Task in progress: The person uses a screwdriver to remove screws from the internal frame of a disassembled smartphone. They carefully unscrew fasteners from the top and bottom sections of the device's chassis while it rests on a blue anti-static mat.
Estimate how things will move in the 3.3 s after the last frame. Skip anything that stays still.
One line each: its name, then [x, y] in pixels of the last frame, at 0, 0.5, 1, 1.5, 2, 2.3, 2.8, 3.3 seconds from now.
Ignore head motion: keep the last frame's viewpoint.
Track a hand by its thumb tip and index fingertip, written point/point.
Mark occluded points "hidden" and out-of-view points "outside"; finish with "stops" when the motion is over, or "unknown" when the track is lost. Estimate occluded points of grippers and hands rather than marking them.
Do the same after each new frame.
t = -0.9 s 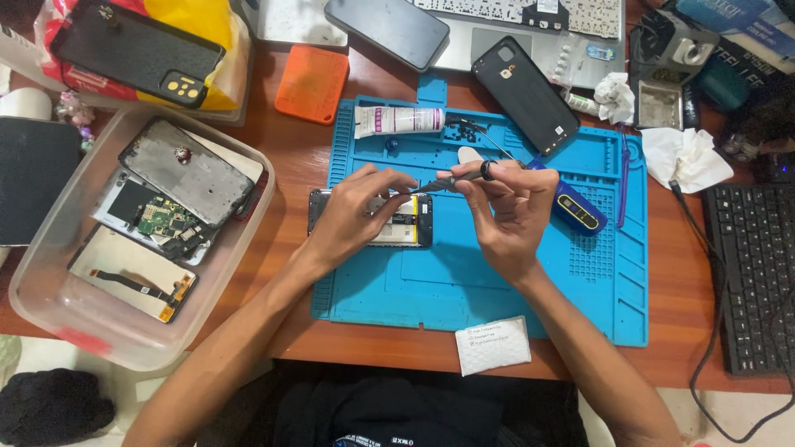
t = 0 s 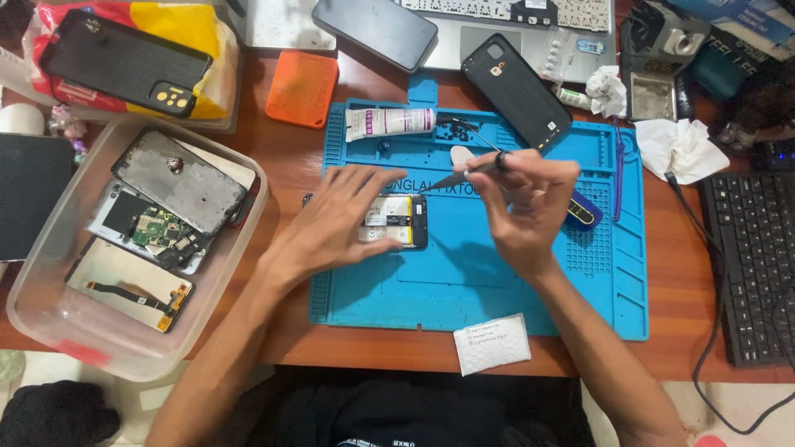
opened smartphone with exposed battery: [369, 221] [398, 223] [458, 226] [444, 225] stops
slim gray precision screwdriver: [465, 175] [555, 166] [530, 187] [449, 211] [443, 208] [437, 207] [449, 193] [449, 193]
left hand: [401, 248]/[406, 175] [409, 256]/[423, 197] [440, 274]/[443, 191] [404, 231]/[402, 208] [396, 233]/[401, 208] stops
right hand: [471, 179]/[510, 151] [569, 164]/[619, 155] [536, 192]/[583, 179] [449, 219]/[470, 198] [449, 212]/[473, 191] [445, 208]/[474, 185] [467, 178]/[495, 160] [468, 179]/[495, 159]

